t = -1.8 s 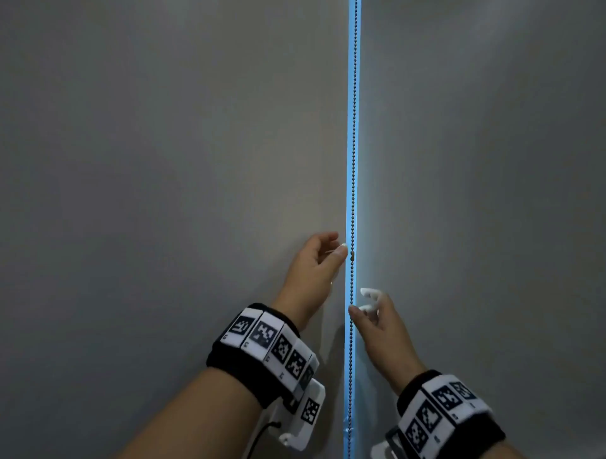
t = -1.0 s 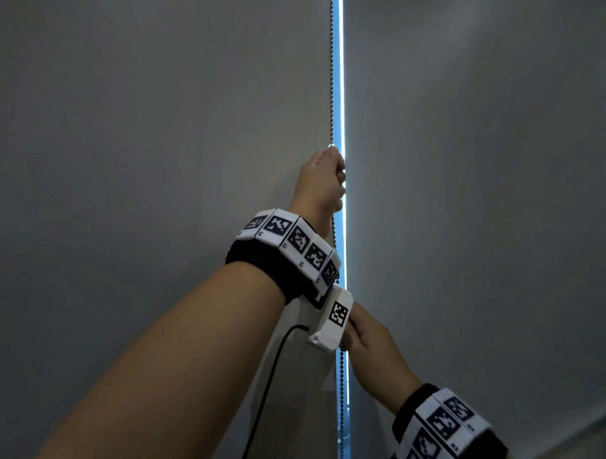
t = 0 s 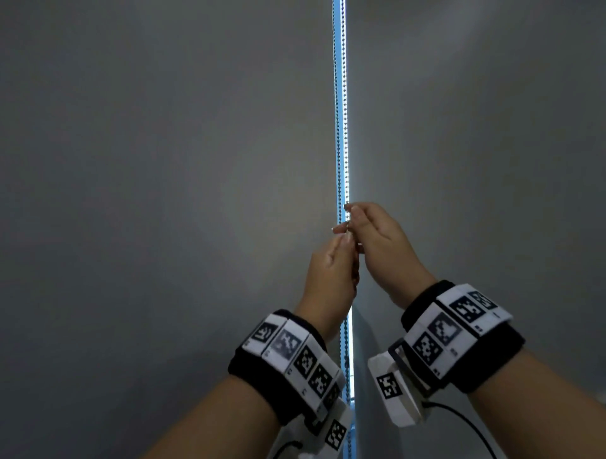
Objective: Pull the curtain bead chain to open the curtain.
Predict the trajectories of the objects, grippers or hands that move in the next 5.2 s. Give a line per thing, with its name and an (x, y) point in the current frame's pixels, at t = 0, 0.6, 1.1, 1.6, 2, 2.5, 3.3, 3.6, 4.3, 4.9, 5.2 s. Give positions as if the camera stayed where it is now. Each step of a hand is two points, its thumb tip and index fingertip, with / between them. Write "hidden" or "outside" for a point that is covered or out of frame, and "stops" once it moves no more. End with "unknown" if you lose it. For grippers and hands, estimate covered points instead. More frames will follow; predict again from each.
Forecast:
metal bead chain: (346, 222) (358, 219) (349, 226) (342, 212) (345, 256) (345, 227) (338, 208) (350, 257) (343, 241) (342, 193) (346, 244)
gray roller blind: (168, 222) (169, 227) (173, 213) (174, 223) (170, 225) (181, 225) (185, 213) (183, 179) (182, 135) (186, 98) (184, 62)
left hand: (348, 235)/(357, 259) (319, 239)/(364, 263) (358, 129)/(364, 144) (345, 212)/(341, 240) (350, 287)/(350, 315) (318, 263)/(368, 280) (340, 207)/(333, 235) (352, 269)/(348, 298) (320, 197)/(365, 218) (344, 185)/(337, 207) (352, 253)/(347, 284)
right hand: (353, 208)/(339, 212) (354, 220)/(351, 246) (341, 278)/(346, 304) (346, 317)/(331, 330) (352, 205)/(339, 210) (338, 226)/(341, 257) (351, 301)/(331, 310) (358, 217)/(344, 222) (333, 255)/(329, 281) (346, 298)/(324, 314) (355, 213)/(335, 221)

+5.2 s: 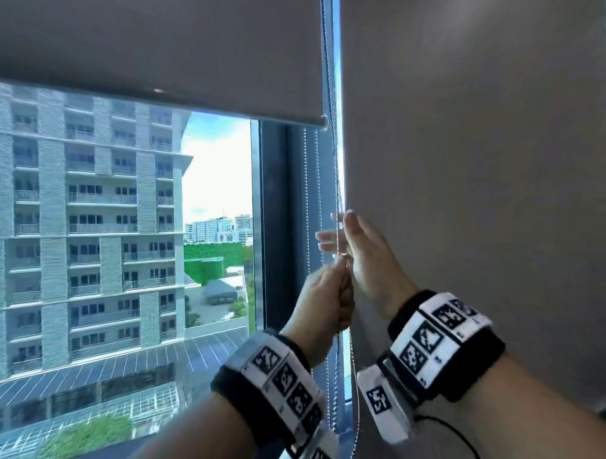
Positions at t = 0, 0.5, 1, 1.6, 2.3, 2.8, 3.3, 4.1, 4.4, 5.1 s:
metal bead chain: (338, 246) (335, 205) (331, 240) (340, 259) (327, 257) (334, 207) (341, 222) (334, 250) (331, 232) (342, 241)
gray roller blind: (163, 53) (166, 23) (299, 1) hidden hidden hidden hidden hidden hidden hidden
left hand: (344, 255)/(340, 288) (311, 246)/(362, 279) (329, 153)/(333, 177) (344, 279)/(339, 306) (327, 164)/(348, 180) (337, 204)/(337, 229) (350, 314)/(350, 345) (335, 175)/(335, 198) (333, 233)/(329, 259) (320, 267)/(351, 294)
right hand: (347, 213)/(327, 222) (333, 203)/(332, 237) (324, 316)/(318, 337) (334, 202)/(330, 200) (320, 297)/(326, 326) (349, 279)/(315, 290) (341, 217)/(339, 246) (332, 327)/(317, 341) (344, 258)/(315, 268) (340, 245)/(337, 275)

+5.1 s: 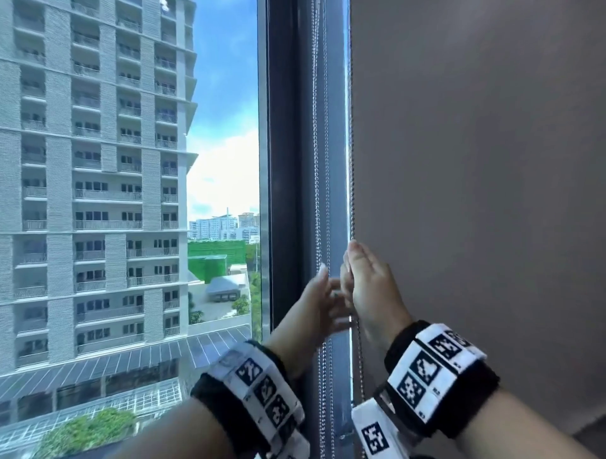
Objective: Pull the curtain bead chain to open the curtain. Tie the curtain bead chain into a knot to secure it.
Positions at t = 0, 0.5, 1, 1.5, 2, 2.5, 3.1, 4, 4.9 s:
metal bead chain: (353, 238) (344, 237) (344, 233) (348, 203) (358, 201) (365, 199) (371, 212) (340, 247) (358, 243)
left hand: (330, 265)/(361, 293) (349, 153)/(355, 179) (346, 238)/(343, 264) (354, 269)/(349, 291) (329, 244)/(338, 266) (353, 213)/(328, 199) (349, 205)/(369, 208) (344, 240)/(351, 260) (358, 245)/(346, 252)
right hand: (351, 242)/(348, 273) (344, 321)/(338, 346) (365, 246)/(335, 259) (345, 203)/(342, 223) (357, 204)/(351, 227) (363, 207)/(360, 229) (373, 219)/(365, 228) (350, 289)/(336, 298) (364, 246)/(367, 247)

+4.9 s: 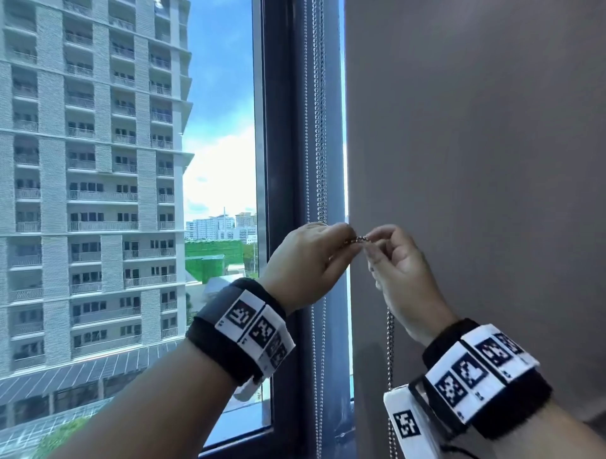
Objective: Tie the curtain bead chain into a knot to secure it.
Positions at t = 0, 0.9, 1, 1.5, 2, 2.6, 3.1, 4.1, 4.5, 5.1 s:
metal bead chain: (358, 239) (339, 209) (335, 208) (337, 202) (342, 207) (340, 221) (330, 228) (325, 236) (322, 237) (349, 252)
left hand: (358, 241)/(345, 249) (322, 199)/(332, 206) (320, 199)/(332, 199) (323, 203)/(332, 207) (333, 216)/(334, 220) (328, 218)/(329, 226) (326, 218)/(329, 217) (336, 230)/(343, 235) (334, 233)/(334, 222) (342, 262)/(342, 257)
right hand: (363, 242)/(367, 243) (353, 208)/(332, 212) (338, 203)/(322, 204) (337, 215)/(329, 203) (351, 185)/(349, 194) (360, 209)/(353, 230) (331, 332)/(342, 354) (318, 278)/(322, 268) (331, 270)/(320, 279) (354, 257)/(360, 248)

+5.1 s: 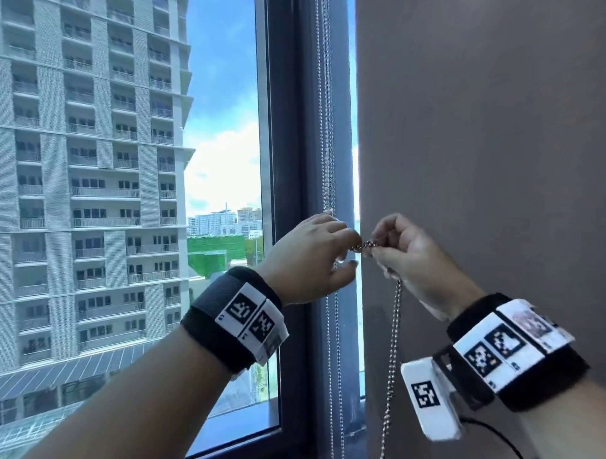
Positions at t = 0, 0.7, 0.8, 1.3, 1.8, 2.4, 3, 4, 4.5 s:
metal bead chain: (362, 246) (338, 212) (337, 212) (343, 209) (341, 206) (342, 213) (347, 224) (350, 231) (357, 214)
left hand: (355, 256)/(354, 251) (324, 189)/(339, 195) (325, 193)/(338, 194) (331, 196)/(333, 201) (339, 199)/(347, 207) (332, 191)/(332, 199) (336, 211)/(337, 214) (343, 225)/(348, 217) (355, 205)/(354, 205)
right hand: (368, 251)/(374, 241) (341, 193)/(328, 204) (336, 195)/(329, 201) (343, 206)/(340, 195) (342, 191)/(348, 190) (360, 228)/(366, 251) (381, 257)/(399, 305) (326, 344)/(368, 365) (348, 321)/(368, 337)

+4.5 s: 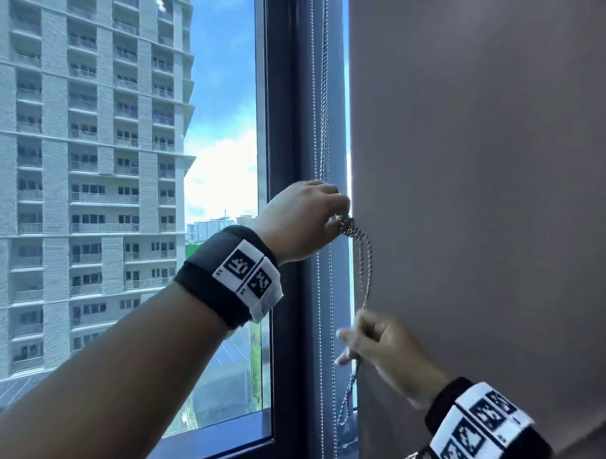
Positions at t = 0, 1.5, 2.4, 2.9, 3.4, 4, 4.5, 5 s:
metal bead chain: (347, 226) (329, 200) (328, 194) (325, 206) (331, 197) (328, 219) (333, 219) (345, 205)
left hand: (346, 218)/(345, 217) (329, 194)/(340, 195) (329, 193)/(330, 194) (330, 202)/(332, 203) (325, 199)/(327, 205) (325, 216)/(327, 208) (321, 209)/(321, 171) (356, 208)/(349, 191)
right hand: (338, 331)/(357, 347) (333, 188)/(324, 199) (328, 191)/(334, 180) (331, 196)/(325, 189) (359, 194)/(350, 237) (354, 281)/(372, 337) (333, 297)/(352, 343) (369, 277)/(381, 304)

